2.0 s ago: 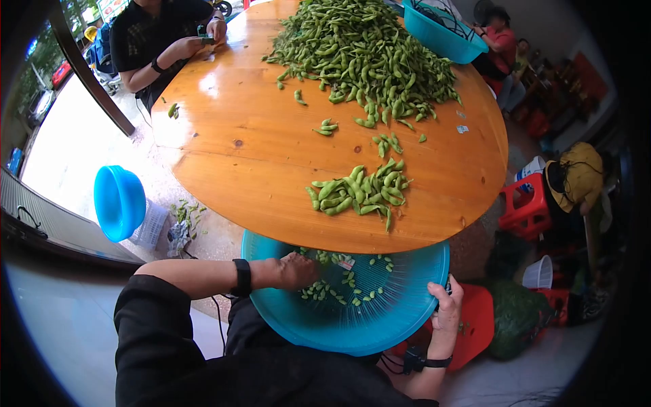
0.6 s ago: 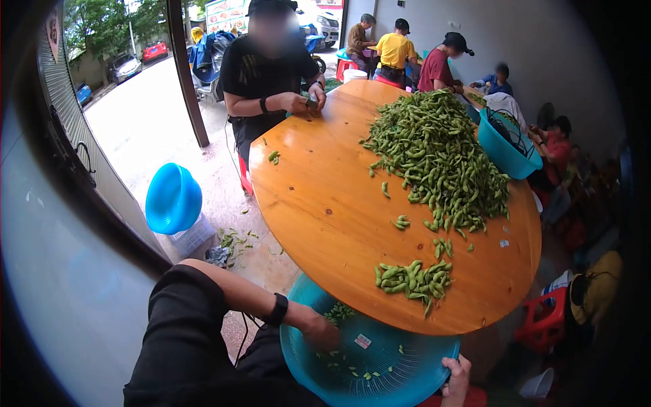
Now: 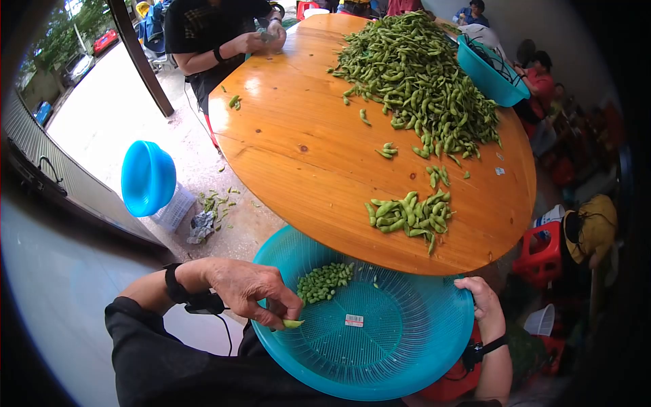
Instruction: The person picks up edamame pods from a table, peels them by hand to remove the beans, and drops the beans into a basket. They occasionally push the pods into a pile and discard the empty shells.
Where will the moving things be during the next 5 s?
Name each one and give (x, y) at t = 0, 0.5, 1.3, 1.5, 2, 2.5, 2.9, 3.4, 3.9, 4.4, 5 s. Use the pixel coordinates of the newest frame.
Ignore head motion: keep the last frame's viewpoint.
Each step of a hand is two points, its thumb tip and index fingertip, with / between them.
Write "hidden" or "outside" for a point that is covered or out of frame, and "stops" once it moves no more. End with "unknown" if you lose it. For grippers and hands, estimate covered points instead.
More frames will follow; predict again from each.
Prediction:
teal plastic colander basket: (361, 313) (371, 308) (379, 297) stops
green edamame pod: (293, 324) (316, 308) (412, 307) (423, 286) (414, 279) (407, 288) (404, 288) (395, 292) (474, 309) hidden hidden
green edamame pod: (432, 244) (432, 244) (432, 244) (432, 244) (432, 244) (432, 244) (432, 244) (432, 244) (432, 244) (453, 248) (416, 278)
left hand: (283, 331)/(279, 324) (302, 326)/(306, 319) (402, 320)/(409, 310) (414, 294)/(415, 294) (408, 286)/(402, 286) (407, 304)/(398, 296) (405, 289)/(391, 300) (388, 291)/(397, 298) (394, 305)/(411, 294) (442, 255)/(455, 244) (413, 280)/(406, 283)
right hand: (462, 280)/(462, 290) (465, 282)/(458, 290) (424, 309)/(429, 301) (428, 284)/(423, 269) (423, 288)/(414, 275) (416, 293)/(410, 287) (411, 294)/(408, 293) (401, 300)/(405, 294) (481, 315)/(485, 305) (459, 287)/(457, 278) (422, 288)/(417, 274)

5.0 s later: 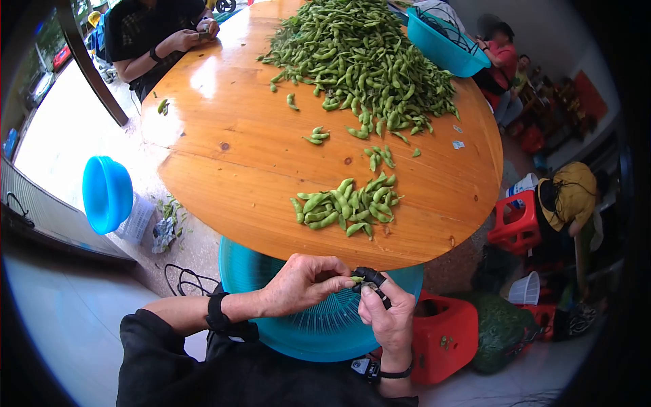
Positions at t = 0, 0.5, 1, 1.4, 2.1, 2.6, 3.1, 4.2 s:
green edamame pod: (356, 279) (353, 291) (344, 301) (343, 291) (344, 292) (362, 290) hidden hidden
left hand: (350, 282)/(345, 285) (344, 291)/(343, 291) (340, 295)/(334, 314) (341, 292)/(337, 304) (341, 294)/(343, 301) (337, 304)/(344, 307) (345, 248)/(349, 230) (341, 294)/(352, 280)
right hand: (363, 290)/(356, 274) (362, 294)/(353, 284) (357, 299)/(346, 297) (349, 297)/(346, 294) (354, 297)/(355, 295) (375, 293)/(372, 290) (443, 292)/(444, 287) (355, 303)/(351, 289)

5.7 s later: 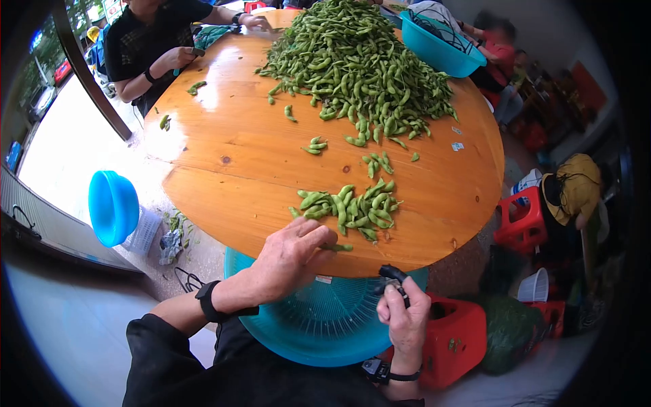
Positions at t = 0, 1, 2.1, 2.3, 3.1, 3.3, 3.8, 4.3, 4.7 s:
green edamame pod: (340, 247) (351, 299) (351, 289) (353, 292) (466, 291) hidden hidden hidden hidden
green edamame pod: hidden hidden hidden hidden hidden hidden (358, 274) (355, 283) (353, 294)
left hand: (324, 249)/(330, 239) (351, 309)/(352, 294) (344, 290)/(352, 301) (341, 287)/(347, 302) (326, 265)/(345, 252) (325, 220)/(345, 205) (347, 289)/(361, 274) (341, 293)/(336, 285) (341, 296)/(339, 297)
right hand: (388, 287)/(381, 274) (357, 306)/(349, 298) (359, 303)/(355, 300) (369, 298)/(359, 291) (464, 302)/(465, 307) (451, 300)/(454, 288) (371, 293)/(361, 285) (361, 294)/(348, 289) (365, 298)/(352, 291)

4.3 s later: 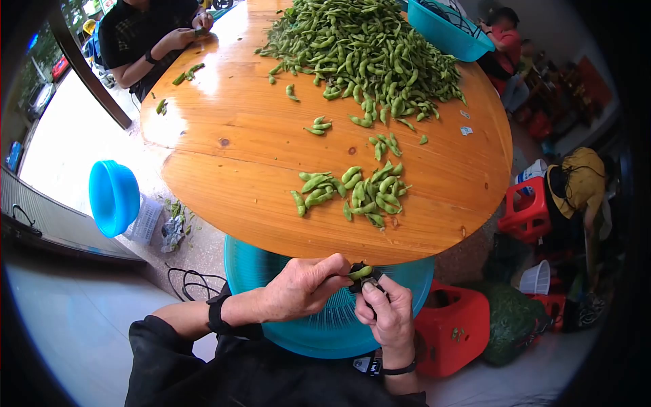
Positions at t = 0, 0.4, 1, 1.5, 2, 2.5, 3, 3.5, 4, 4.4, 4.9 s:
green edamame pod: (361, 273) (359, 285) (350, 286) (345, 283) (350, 278) (351, 283) (349, 283) (355, 284) (359, 283) (436, 284) hidden
left hand: (346, 284)/(341, 276) (347, 287)/(345, 288) (348, 295)/(348, 278) (339, 284)/(364, 280) (350, 282)/(358, 276) (344, 277)/(347, 296) (347, 292)/(346, 294) (345, 282)/(341, 301) (350, 287)/(349, 299) (332, 315)/(338, 309) (318, 213)/(318, 205)
right hand: (367, 285)/(354, 280) (371, 289)/(358, 281) (361, 295)/(362, 295) (348, 297)/(352, 291) (357, 293)/(363, 291) (367, 288)/(355, 290) (357, 291)/(360, 284) (361, 290)/(356, 284) (363, 289)/(359, 282) (437, 294)/(437, 289) (426, 283)/(422, 278)

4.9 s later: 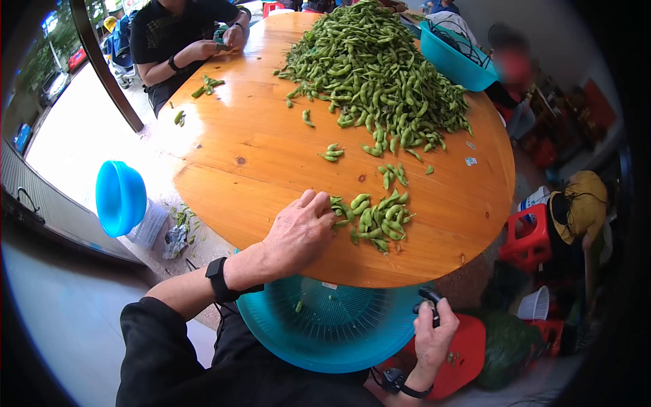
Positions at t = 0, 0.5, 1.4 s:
left hand: (327, 235)/(328, 228) (354, 297)/(351, 292) (361, 307)/(362, 290)
right hand: (424, 305)/(421, 301) (372, 299)/(360, 299) (367, 314)/(370, 309)

